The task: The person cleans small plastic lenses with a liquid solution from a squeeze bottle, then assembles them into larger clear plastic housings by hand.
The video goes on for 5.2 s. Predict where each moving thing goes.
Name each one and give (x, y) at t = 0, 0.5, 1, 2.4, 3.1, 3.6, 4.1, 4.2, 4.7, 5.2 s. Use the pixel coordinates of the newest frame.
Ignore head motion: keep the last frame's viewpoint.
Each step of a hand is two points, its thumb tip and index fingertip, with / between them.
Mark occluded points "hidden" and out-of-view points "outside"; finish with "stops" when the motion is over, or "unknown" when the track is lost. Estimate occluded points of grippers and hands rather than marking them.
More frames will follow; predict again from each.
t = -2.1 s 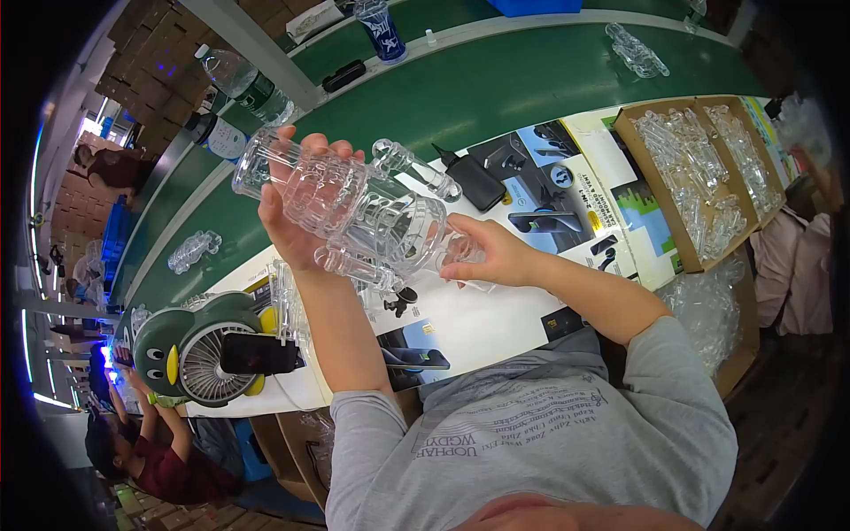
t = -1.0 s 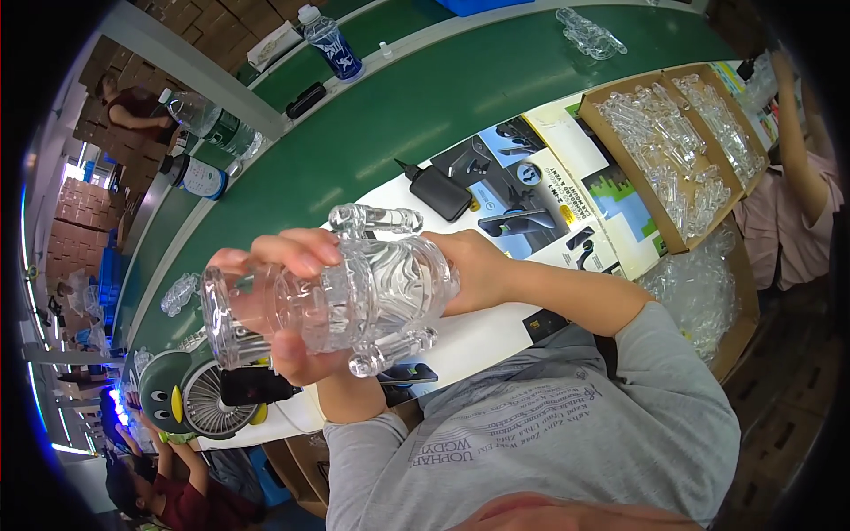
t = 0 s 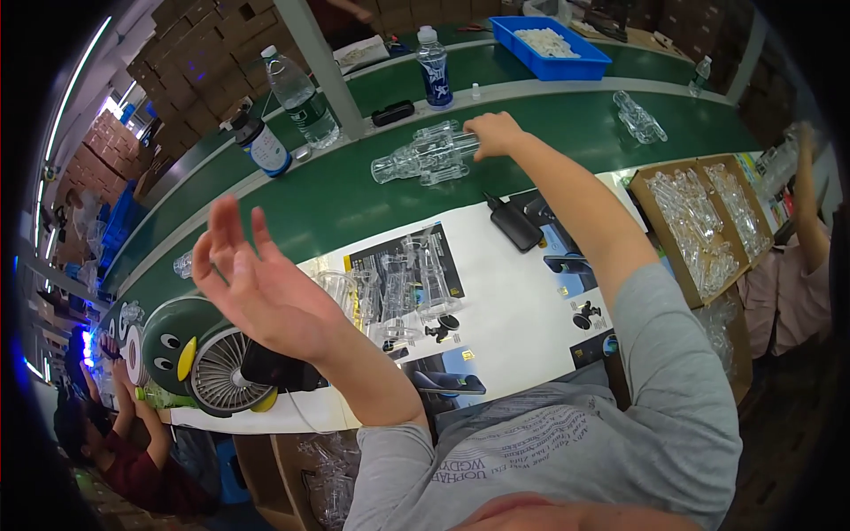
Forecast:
clear plastic leg piece with round rim: (430, 272) (430, 272) (443, 228) (362, 186) (414, 185) (428, 193) (427, 194) (427, 195) (428, 198) (429, 202)
black squeeze bottle: (515, 226) (515, 226) hidden (530, 170) (613, 173) (616, 200) (613, 201) (616, 201) (622, 196) (624, 192)
left hand: (231, 255)/(204, 229) (385, 215)/(378, 192) (445, 252)/(425, 184) (414, 190)/(314, 122) (451, 191)/(398, 136) (466, 200)/(413, 137) (465, 201)/(411, 138) (465, 200)/(412, 138) (466, 201)/(412, 139) (469, 205)/(409, 151)
right hand: (480, 160)/(468, 134) (467, 207)/(445, 203) (458, 246)/(459, 212) (532, 200)/(531, 151) (628, 163)/(633, 124) (621, 208)/(630, 150) (619, 211)/(628, 151) (620, 210)/(629, 151) (629, 201)/(641, 151) (632, 196)/(640, 143)

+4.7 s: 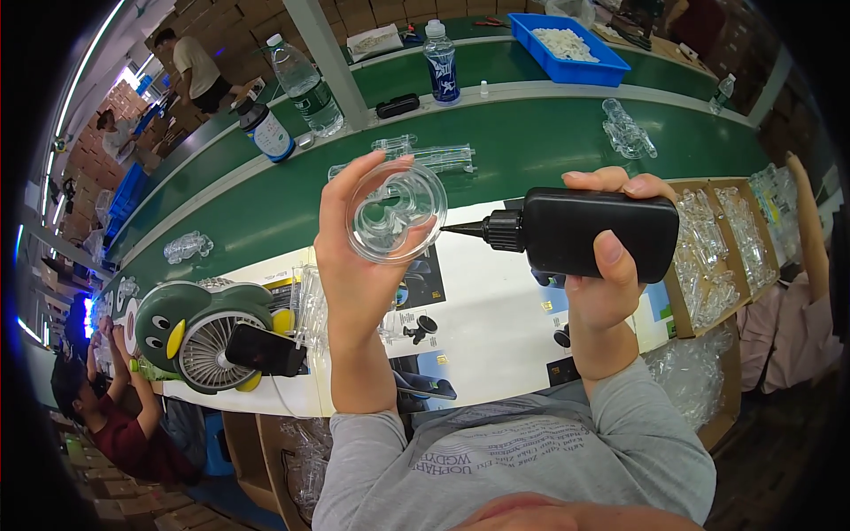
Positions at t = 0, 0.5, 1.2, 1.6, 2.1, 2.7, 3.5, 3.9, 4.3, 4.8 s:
clear plastic leg piece with round rim: (396, 212) (396, 217) (397, 222) (394, 230) (395, 242) (398, 260) (397, 265) (395, 260) (398, 261) (401, 271)
black squeeze bottle: (592, 234) (597, 228) (601, 223) (591, 215) (585, 215) (578, 209) (593, 216) (594, 226) (598, 219) (600, 217)
left hand: (436, 216)/(381, 152) (439, 222)/(377, 164) (416, 246)/(364, 185) (395, 251)/(367, 185) (391, 264)/(373, 194) (389, 271)/(385, 211) (382, 273)/(389, 214) (379, 270)/(380, 208) (378, 267)/(383, 214) (380, 271)/(390, 218)
right hand: (603, 238)/(629, 179) (609, 232)/(630, 170) (613, 226)/(636, 169) (616, 213)/(617, 151) (608, 208)/(600, 148) (593, 192)/(580, 142) (614, 210)/(605, 150) (614, 219)/(604, 155) (616, 218)/(618, 154) (623, 212)/(615, 150)

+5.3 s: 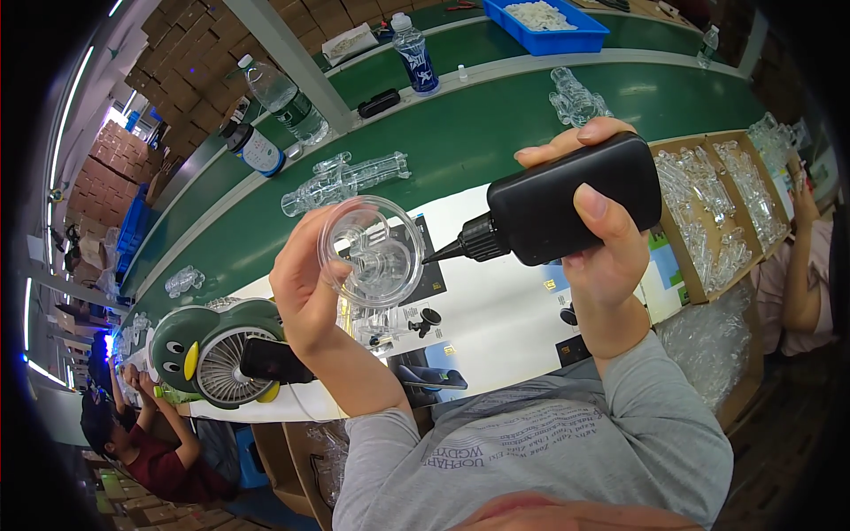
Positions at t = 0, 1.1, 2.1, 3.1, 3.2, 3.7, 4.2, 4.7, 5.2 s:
clear plastic leg piece with round rim: (372, 252) (378, 239) (378, 271) (392, 316) (396, 317) (400, 323) (409, 327) (420, 334) (425, 334)
black squeeze bottle: (568, 202) (569, 211) (583, 201) (586, 211) (589, 212) (586, 213) (582, 214) (565, 225) (556, 238)
left hand: (353, 264)/(344, 208) (383, 273)/(337, 207) (361, 278)/(359, 218) (366, 308)/(394, 263) (368, 314)/(397, 268) (373, 321)/(406, 271) (379, 321)/(417, 281) (400, 319)/(426, 290) (410, 319)/(432, 294)
right hand: (586, 192)/(575, 125) (584, 213)/(580, 136) (600, 201)/(598, 125) (607, 218)/(599, 135) (608, 221)/(599, 135) (606, 223)/(599, 138) (597, 227)/(589, 140) (566, 245)/(553, 162) (549, 263)/(536, 180)

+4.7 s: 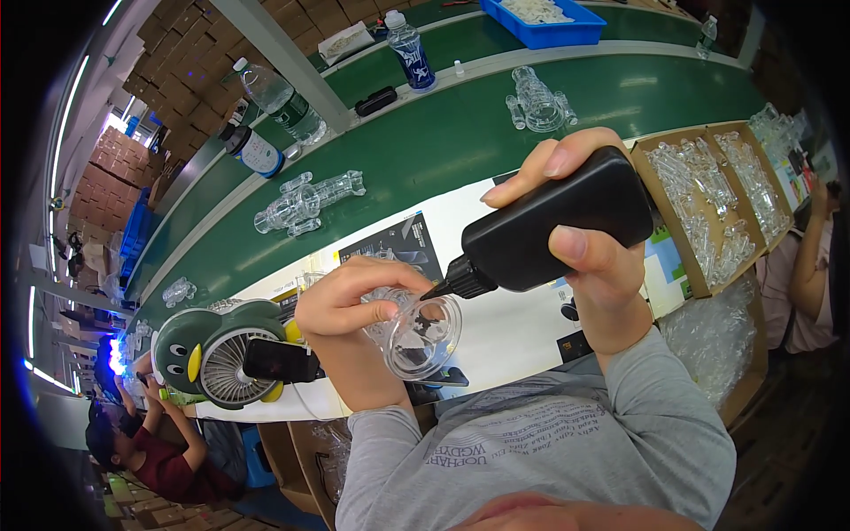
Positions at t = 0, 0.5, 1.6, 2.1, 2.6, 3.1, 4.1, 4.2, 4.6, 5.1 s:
clear plastic leg piece with round rim: (417, 332) (422, 332) (313, 214) (359, 195) (501, 211) (557, 141) (526, 109) (536, 127) (494, 265) (496, 299)
black squeeze bottle: (554, 222) (544, 235) (489, 132) (466, 233) (460, 231) (454, 229) stops
clear plastic nutcracker torso with arms: (538, 102) (538, 102) (538, 102) (538, 102) (538, 102) (538, 102) (454, 133) (455, 161) (415, 225) (366, 248)
left hand: (395, 317)/(423, 288) (406, 318)/(429, 292) (292, 206)/(294, 188) (343, 198)/(312, 186) (478, 219)/(447, 192) (473, 257)/(470, 253) (457, 267)/(461, 263) (452, 261)/(456, 250) (422, 255)/(432, 221) (344, 256)/(372, 224)
right hand: (556, 241)/(542, 157) (539, 260)/(525, 176) (477, 142)/(495, 100) (477, 263)/(454, 245) (482, 227)/(476, 190) (552, 125)/(532, 129) (521, 103)/(508, 103) (526, 128)/(508, 125) (475, 274)/(459, 247) (485, 292)/(466, 269)

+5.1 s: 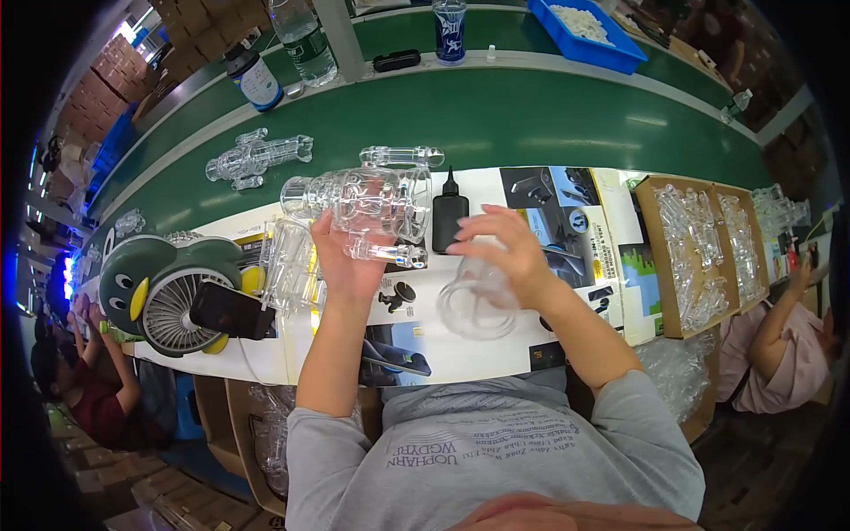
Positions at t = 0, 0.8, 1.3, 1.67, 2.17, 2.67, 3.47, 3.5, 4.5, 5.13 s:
clear plastic leg piece with round rim: (481, 292) (475, 228) (472, 231) (469, 232) (469, 232) (469, 233) stops
clear plastic nutcracker torso with arms: (365, 203) (366, 212) (370, 212) (369, 212) (369, 211) (370, 212) (370, 213) (371, 213) (364, 216) (359, 220)
left hand: (327, 208)/(366, 181) (354, 210)/(348, 182) (368, 211)/(362, 185) (369, 212)/(364, 186) (372, 212)/(364, 187) (372, 214)/(365, 187) (373, 213)/(366, 185) (373, 214)/(365, 185) (361, 215)/(359, 192) (359, 224)/(358, 189)
right hand: (470, 282)/(458, 253) (481, 259)/(485, 206) unknown

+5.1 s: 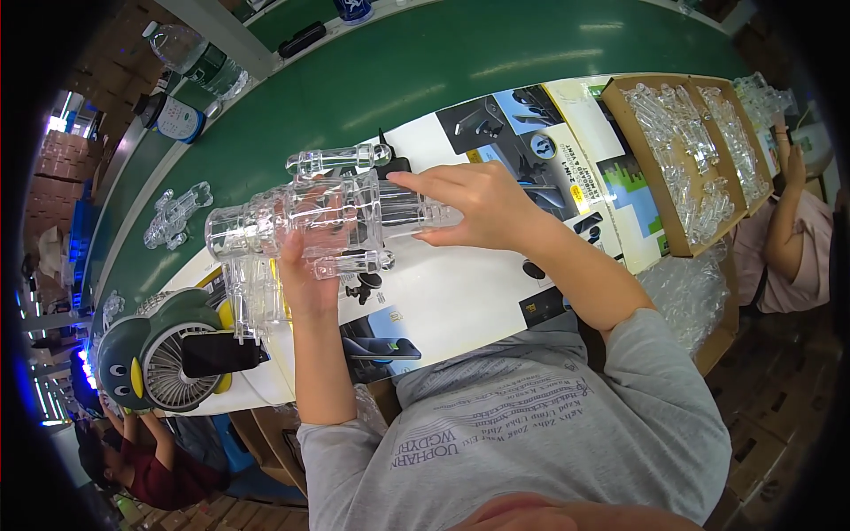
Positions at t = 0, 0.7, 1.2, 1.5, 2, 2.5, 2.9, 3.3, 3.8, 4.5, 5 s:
clear plastic leg piece with round rim: (414, 207) (418, 204) (421, 222) (421, 222) (450, 157) (466, 42) (467, 41) (461, 47) stops
clear plastic nutcracker torso with arms: (303, 219) (304, 228) (311, 247) (318, 209) (334, 141) (401, 60) (408, 58) (379, 72) stops
left hand: (291, 232)/(288, 190) (294, 240)/(296, 196) (305, 271)/(267, 210) unknown
right hand: (426, 229)/(398, 177) (434, 227)/(403, 174) (427, 236)/(413, 200) (431, 238)/(416, 202) (448, 179)/(444, 125) (476, 52)/(454, 29) (492, 49)/(464, 25) (484, 120)/(473, 100) (486, 109)/(477, 96) (490, 110)/(480, 99) (492, 111)/(482, 101)

